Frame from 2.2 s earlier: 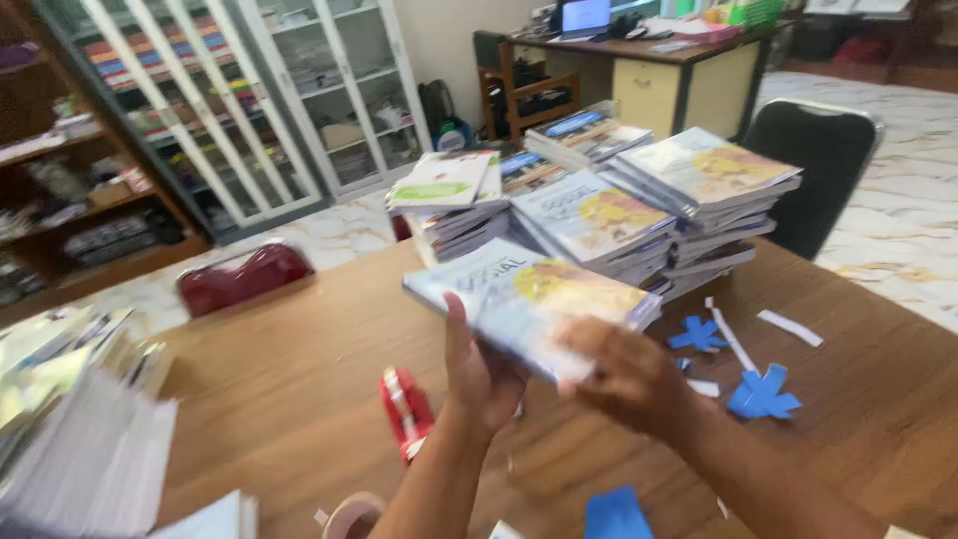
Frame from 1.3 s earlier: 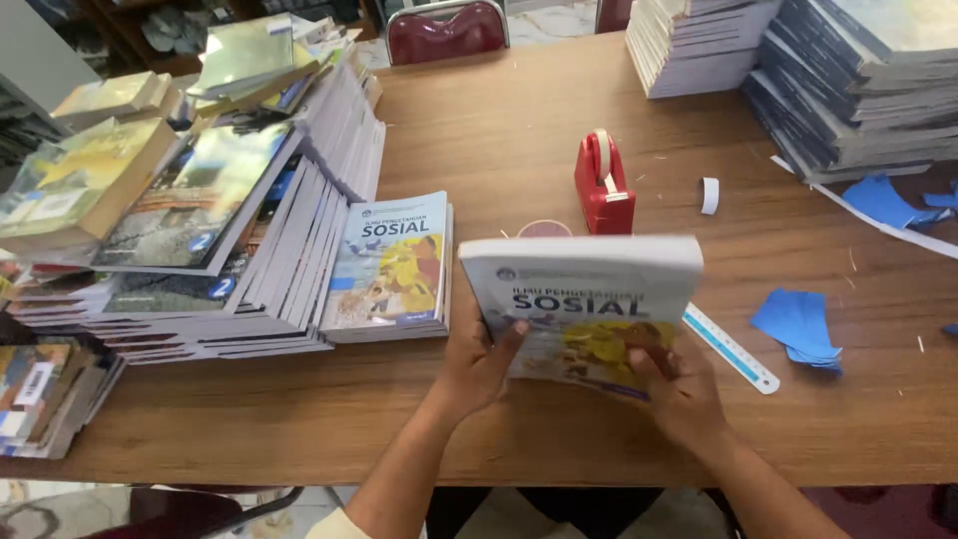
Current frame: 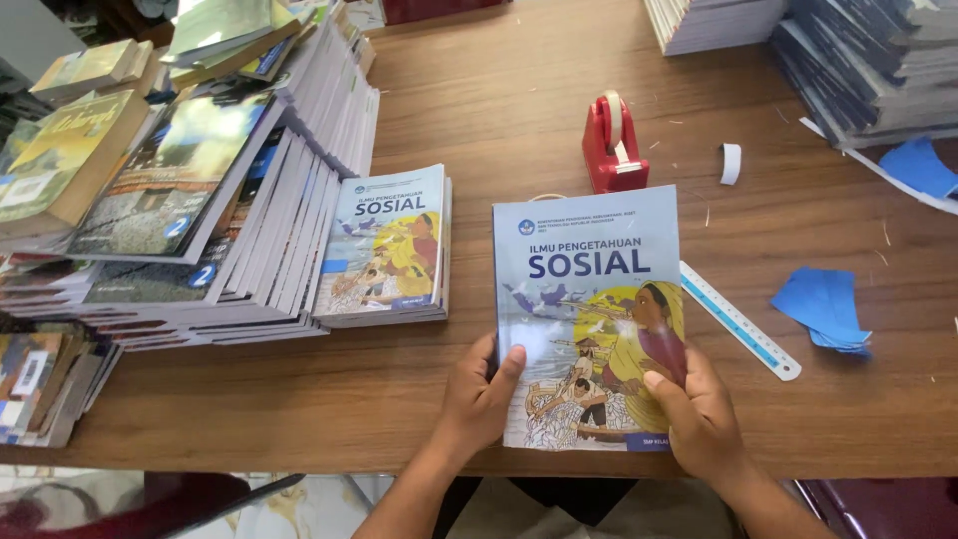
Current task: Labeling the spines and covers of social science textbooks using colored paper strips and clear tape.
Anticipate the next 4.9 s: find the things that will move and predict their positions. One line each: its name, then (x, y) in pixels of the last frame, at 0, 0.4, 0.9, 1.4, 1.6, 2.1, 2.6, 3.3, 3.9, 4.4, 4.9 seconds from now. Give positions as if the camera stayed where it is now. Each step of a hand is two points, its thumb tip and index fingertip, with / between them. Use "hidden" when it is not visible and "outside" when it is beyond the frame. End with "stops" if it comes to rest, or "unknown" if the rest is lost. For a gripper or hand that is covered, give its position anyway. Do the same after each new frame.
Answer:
light blue Sosial textbook: (590, 319) (651, 350) outside outside outside outside outside stops
light blue Sosial textbook: outside outside outside outside outside outside outside outside outside outside (749, 200)
left hand: (518, 349)/(519, 363) (608, 355)/(609, 327) outside outside outside outside outside (896, 64)/(905, 29) (916, 40)/(921, 9) (933, 34)/outside (634, 191)/(630, 169)
right hand: (653, 374)/(643, 344) (753, 403)/(733, 349) outside outside outside outside outside (929, 19)/outside outside outside outside

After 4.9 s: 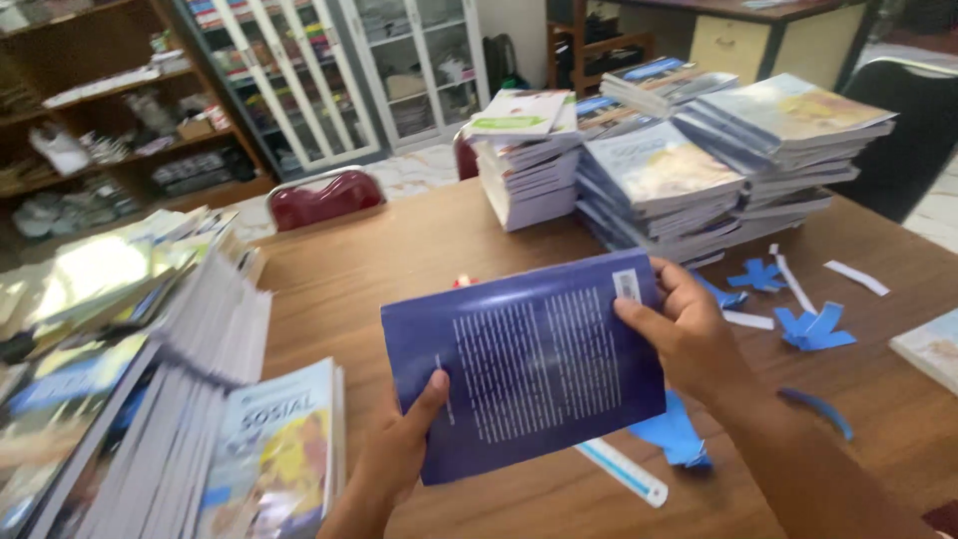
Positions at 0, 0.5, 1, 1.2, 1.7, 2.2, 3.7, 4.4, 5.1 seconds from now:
light blue Sosial textbook: (524, 367) (452, 513) outside outside outside stops
left hand: (437, 376)/(443, 350) outside outside outside outside outside outside outside outside
right hand: (622, 300)/(619, 269) (488, 437)/(538, 376) (521, 451)/(515, 401) (543, 500)/(543, 441) outside outside outside outside outside

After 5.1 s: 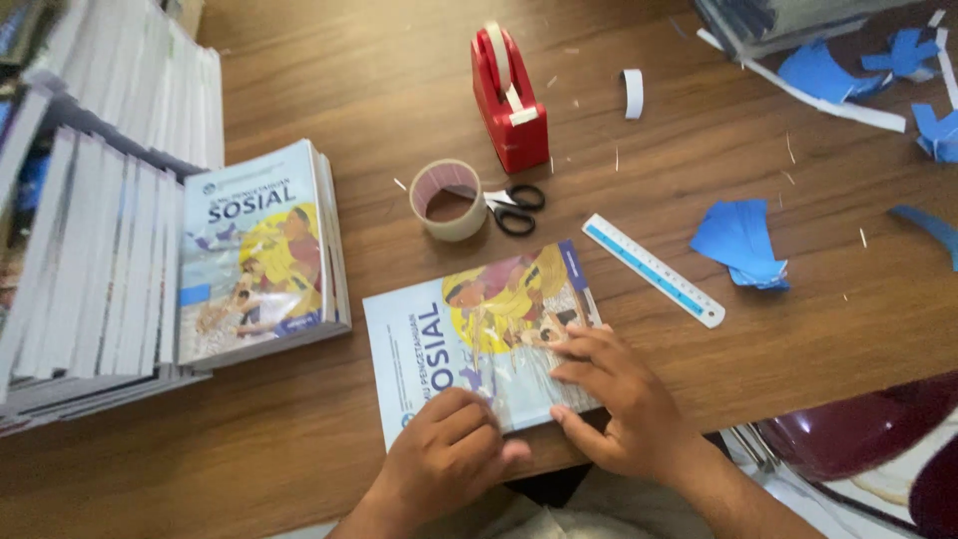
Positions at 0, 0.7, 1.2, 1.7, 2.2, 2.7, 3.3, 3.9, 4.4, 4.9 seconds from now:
blue paper strip: hidden hidden (752, 268) (750, 264) (554, 275) (463, 250) (486, 255) (440, 245) (426, 256) (426, 253)
black-handled scissors: (504, 205) (504, 205) (504, 205) (504, 205) (504, 205) (509, 217) (531, 223) (564, 188) (521, 269) (493, 288)
left hand: (529, 444)/(483, 456) (509, 224)/(485, 190) (579, 294)/(587, 263) (593, 306)/(587, 286) (597, 306)/(562, 266) (477, 242)/(468, 238) (497, 246)/(493, 247) (449, 236)/(445, 239) (457, 240)/(452, 245) (446, 241)/(440, 249)
right hand: (554, 409)/(552, 379) (557, 210)/(561, 192) (775, 272)/(796, 258) (784, 266)/(778, 264) (593, 268)/(602, 264) (513, 237)/(516, 212) (549, 239)/(550, 216) (587, 211)/(591, 190) (504, 305)/(510, 273) (481, 316)/(479, 297)

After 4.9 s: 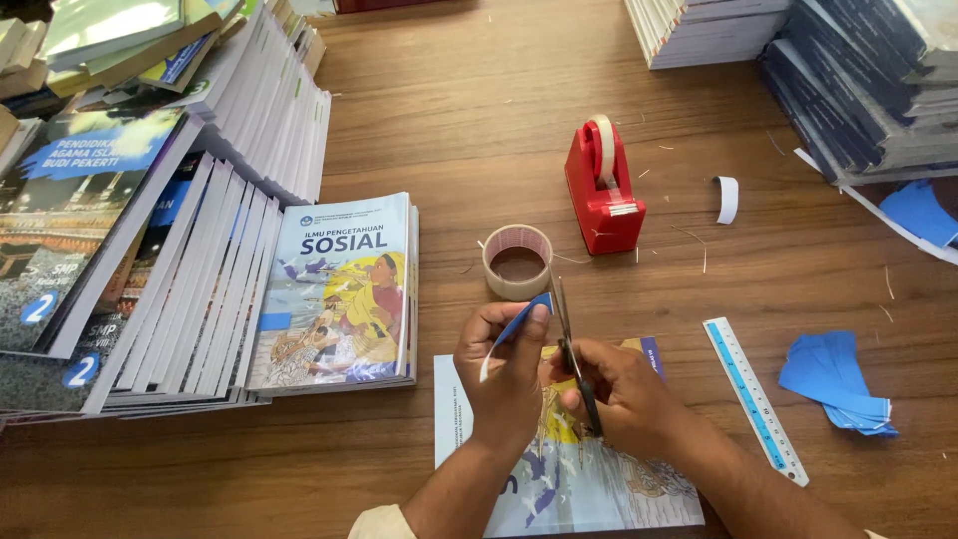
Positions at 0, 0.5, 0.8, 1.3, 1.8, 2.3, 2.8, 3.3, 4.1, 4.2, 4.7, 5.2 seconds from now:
blue paper strip: (516, 320) (518, 321) (521, 321) (524, 320) (523, 322) (524, 321) (524, 322) (518, 323) (567, 309) (571, 311) (500, 269) (504, 269)
black-handled scissors: (572, 364) (561, 360) (561, 359) (564, 358) (564, 359) (564, 357) (564, 355) (592, 331) (642, 304) (645, 302) (576, 365) (558, 370)
left hand: (539, 312)/(530, 318) (538, 313)/(531, 322) (540, 313)/(535, 320) (543, 313)/(538, 318) (543, 314)/(538, 321) (544, 313)/(538, 320) (542, 314)/(537, 321) (543, 314)/(536, 317) (572, 325)/(542, 321) (576, 326)/(553, 332) (513, 313)/(505, 280) (519, 316)/(508, 275)
right hand: (559, 392)/(551, 368) (555, 400)/(538, 384) (556, 398)/(539, 385) (556, 396)/(542, 387) (559, 396)/(542, 386) (558, 398)/(546, 390) (556, 397)/(547, 392) (570, 360)/(570, 372) (587, 342)/(597, 334) (591, 343)/(600, 334) (563, 396)/(555, 369) (555, 408)/(548, 405)

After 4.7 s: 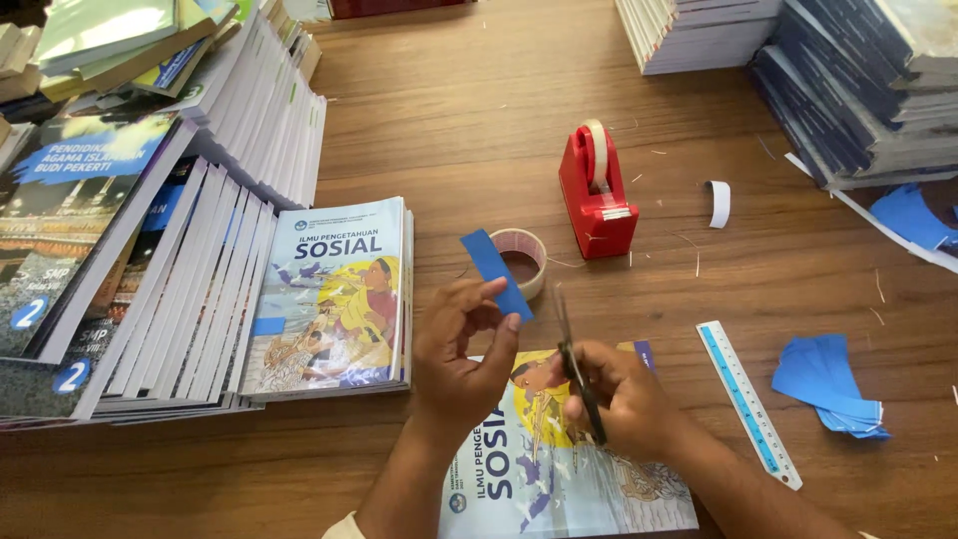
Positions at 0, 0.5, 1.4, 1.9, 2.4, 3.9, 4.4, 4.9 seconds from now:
blue paper strip: (497, 275) (501, 275) (505, 281) (504, 281) (502, 284) (529, 301) (511, 311) (505, 306)
black-handled scissors: (573, 371) (556, 376) (559, 377) (558, 375) (556, 376) (565, 373) (556, 374) (552, 381)
left hand: (510, 319)/(502, 286) (516, 322)/(505, 281) (523, 328)/(509, 288) (519, 328)/(508, 288) (516, 330)/(506, 288) (539, 348)/(530, 305) (503, 324)/(500, 293) (513, 323)/(493, 291)
right hand: (561, 402)/(553, 375) (552, 415)/(546, 411) (556, 414)/(552, 413) (554, 413)/(553, 415) (550, 410)/(558, 423) (549, 400)/(557, 409) (544, 406)/(560, 415) (544, 420)/(548, 421)

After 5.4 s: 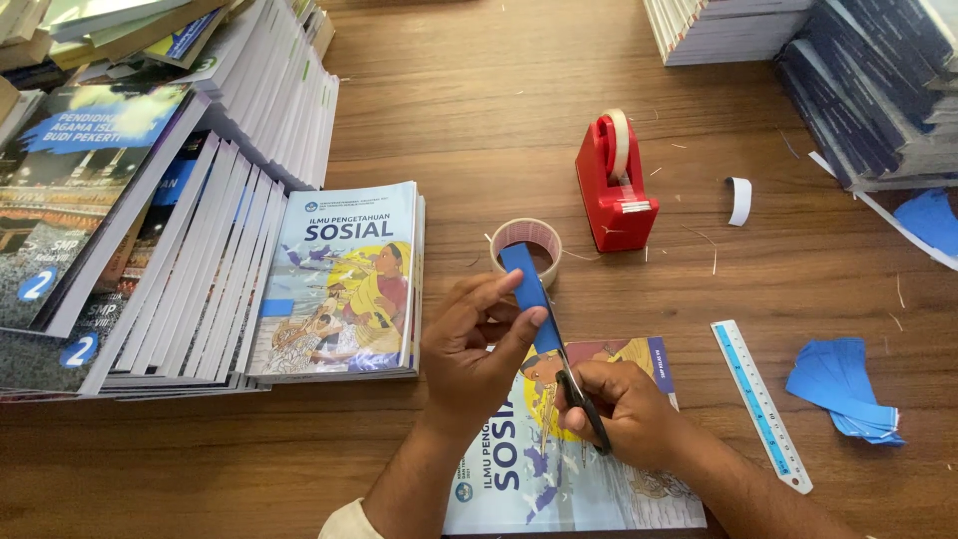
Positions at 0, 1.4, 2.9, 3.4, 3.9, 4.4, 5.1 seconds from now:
blue paper strip: (530, 296) (533, 300) (556, 314) (563, 321) (605, 491) (597, 479) (594, 465)
black-handled scissors: (569, 373) (569, 369) (584, 373) (620, 282) (626, 283) (624, 291) (624, 291)
left hand: (537, 313)/(519, 281) (539, 312)/(523, 282) (561, 328)/(544, 294) (557, 324)/(558, 296) (596, 492)/(606, 469) (589, 491)/(595, 486) (589, 480)/(599, 475)
right hand: (558, 413)/(565, 413) (558, 405)/(569, 415) (568, 391)/(577, 404) (623, 338)/(651, 281) (656, 316)/(659, 279) (650, 204)/(651, 186) (627, 199)/(624, 200)

